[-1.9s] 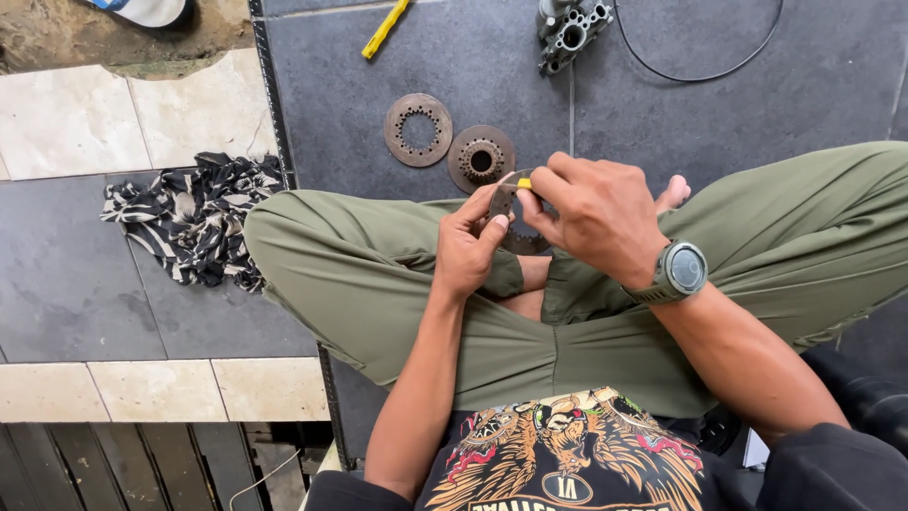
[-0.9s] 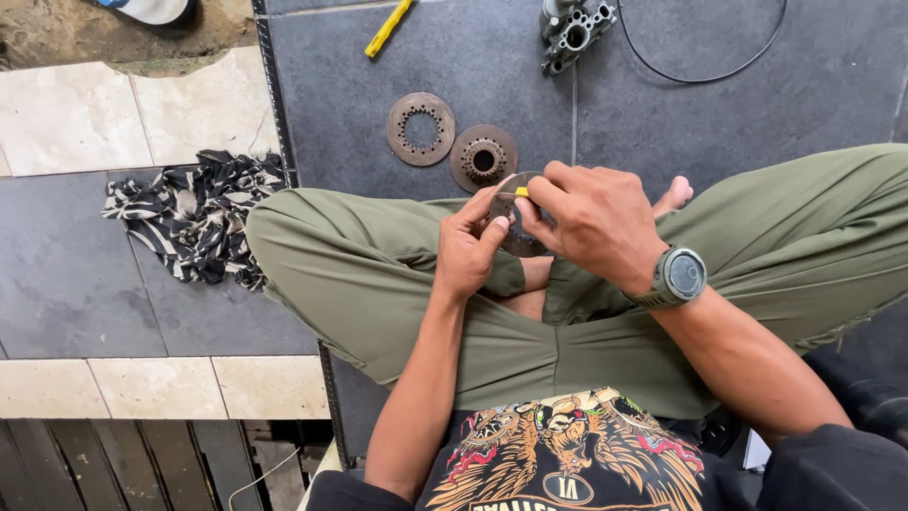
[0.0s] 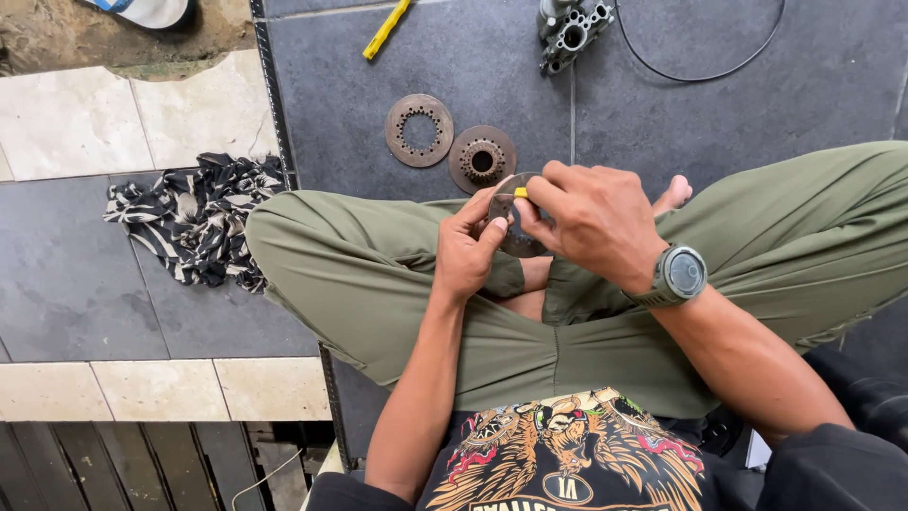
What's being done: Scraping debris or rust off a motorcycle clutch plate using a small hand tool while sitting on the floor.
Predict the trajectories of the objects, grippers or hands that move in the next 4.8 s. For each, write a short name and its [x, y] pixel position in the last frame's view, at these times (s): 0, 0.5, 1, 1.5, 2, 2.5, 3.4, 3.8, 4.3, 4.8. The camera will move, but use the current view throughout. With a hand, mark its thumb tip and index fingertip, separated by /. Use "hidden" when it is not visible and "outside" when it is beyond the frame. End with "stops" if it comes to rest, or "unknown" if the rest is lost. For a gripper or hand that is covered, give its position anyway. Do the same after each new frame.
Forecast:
toothed metal clutch plate: [525, 214] [529, 211] [518, 204] [530, 210] [526, 211] [516, 210] [504, 215] stops
yellow utility knife: [526, 193] [602, 144] [586, 173] [586, 173] [573, 170] [545, 173] [524, 202] stops
left hand: [507, 219]/[512, 184] [503, 218]/[508, 178] [489, 210]/[490, 164] [464, 184]/[507, 178] [467, 182]/[543, 173] [457, 183]/[516, 156] [456, 184]/[514, 157] [459, 184]/[516, 158] [462, 185]/[516, 161] [455, 180]/[524, 172]
right hand: [528, 191]/[552, 206] [570, 140]/[584, 137] [547, 177]/[549, 176] [554, 174]/[556, 187] [533, 176]/[535, 175] [529, 180]/[520, 140] [499, 201]/[532, 203] stops

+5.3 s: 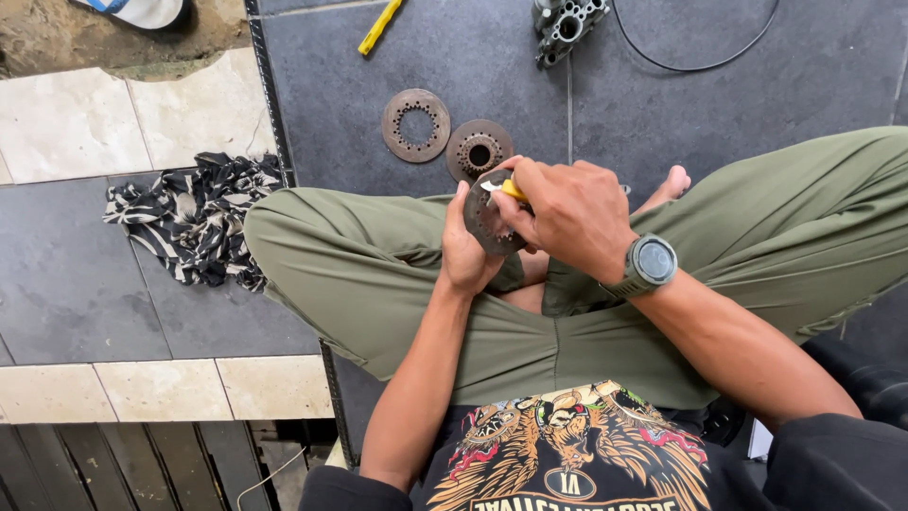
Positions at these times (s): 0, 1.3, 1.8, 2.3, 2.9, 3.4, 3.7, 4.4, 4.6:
yellow utility knife: [519, 190] [522, 195] [522, 201] [539, 186] [522, 194] [523, 192] [523, 201] stops
right hand: [498, 191]/[531, 195] [498, 192]/[526, 192] [500, 192]/[531, 196] [514, 183]/[550, 181] [501, 192]/[537, 202] stops

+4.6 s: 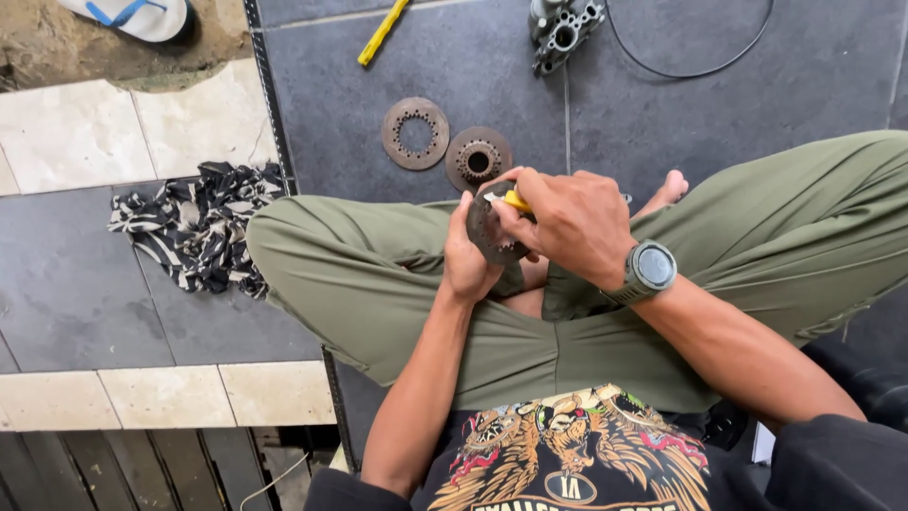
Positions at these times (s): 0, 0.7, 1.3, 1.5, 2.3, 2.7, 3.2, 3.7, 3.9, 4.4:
left hand: [464, 187]/[515, 163] [466, 186]/[516, 163] [455, 177]/[524, 193] [463, 184]/[519, 170] [462, 185]/[518, 167] [465, 185]/[519, 166] [462, 180]/[521, 173] [450, 179]/[520, 212] [449, 177]/[520, 223] [457, 179]/[521, 195]

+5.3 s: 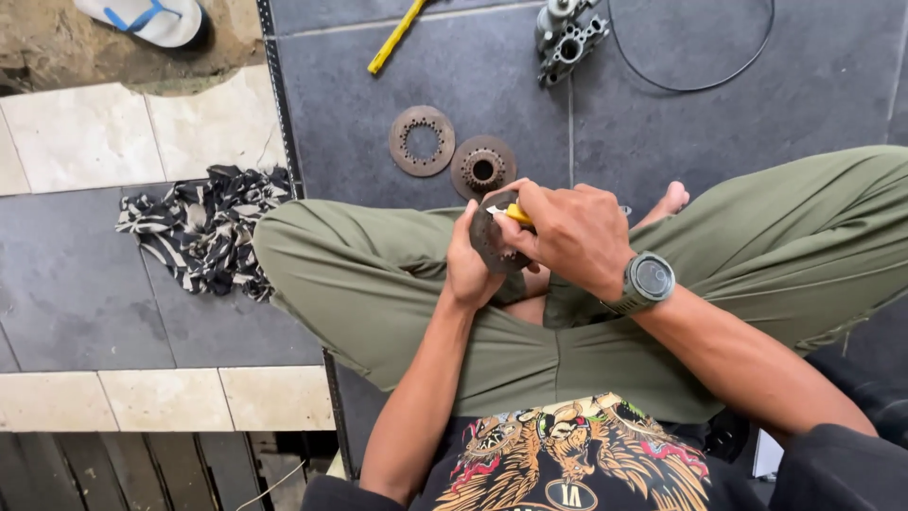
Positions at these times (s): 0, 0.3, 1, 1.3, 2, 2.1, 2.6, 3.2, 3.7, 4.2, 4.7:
left hand: [460, 187]/[521, 199] [464, 190]/[521, 180] [459, 188]/[524, 195] [458, 182]/[524, 208] [467, 184]/[526, 188] [464, 184]/[525, 192] [463, 187]/[519, 188] [465, 190]/[514, 184] [463, 189]/[514, 183] [464, 187]/[518, 175] [466, 192]/[518, 172]

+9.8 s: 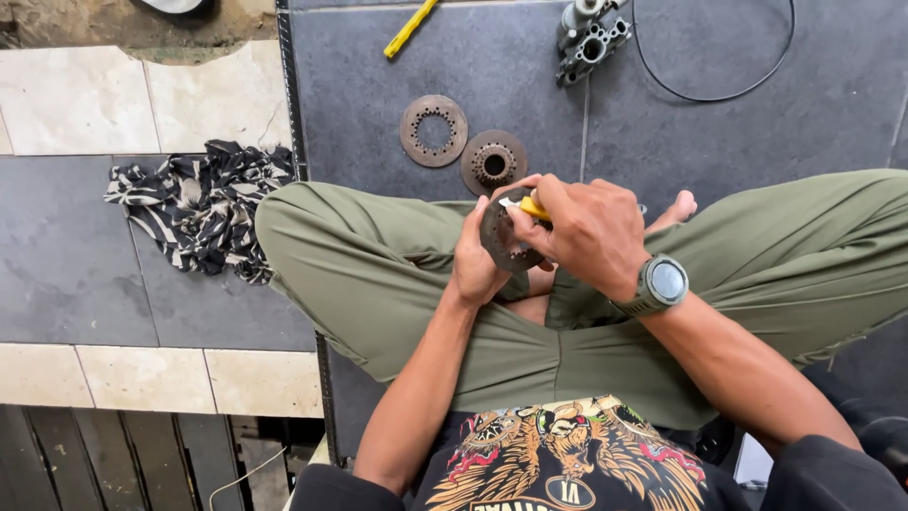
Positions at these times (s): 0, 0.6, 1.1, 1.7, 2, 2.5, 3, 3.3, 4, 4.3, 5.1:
left hand: [479, 196]/[534, 172] [479, 196]/[528, 168] [477, 196]/[524, 163] [477, 196]/[524, 164] [476, 197]/[522, 163] [475, 196]/[522, 163] [477, 197]/[521, 161] [473, 197]/[517, 161] stops

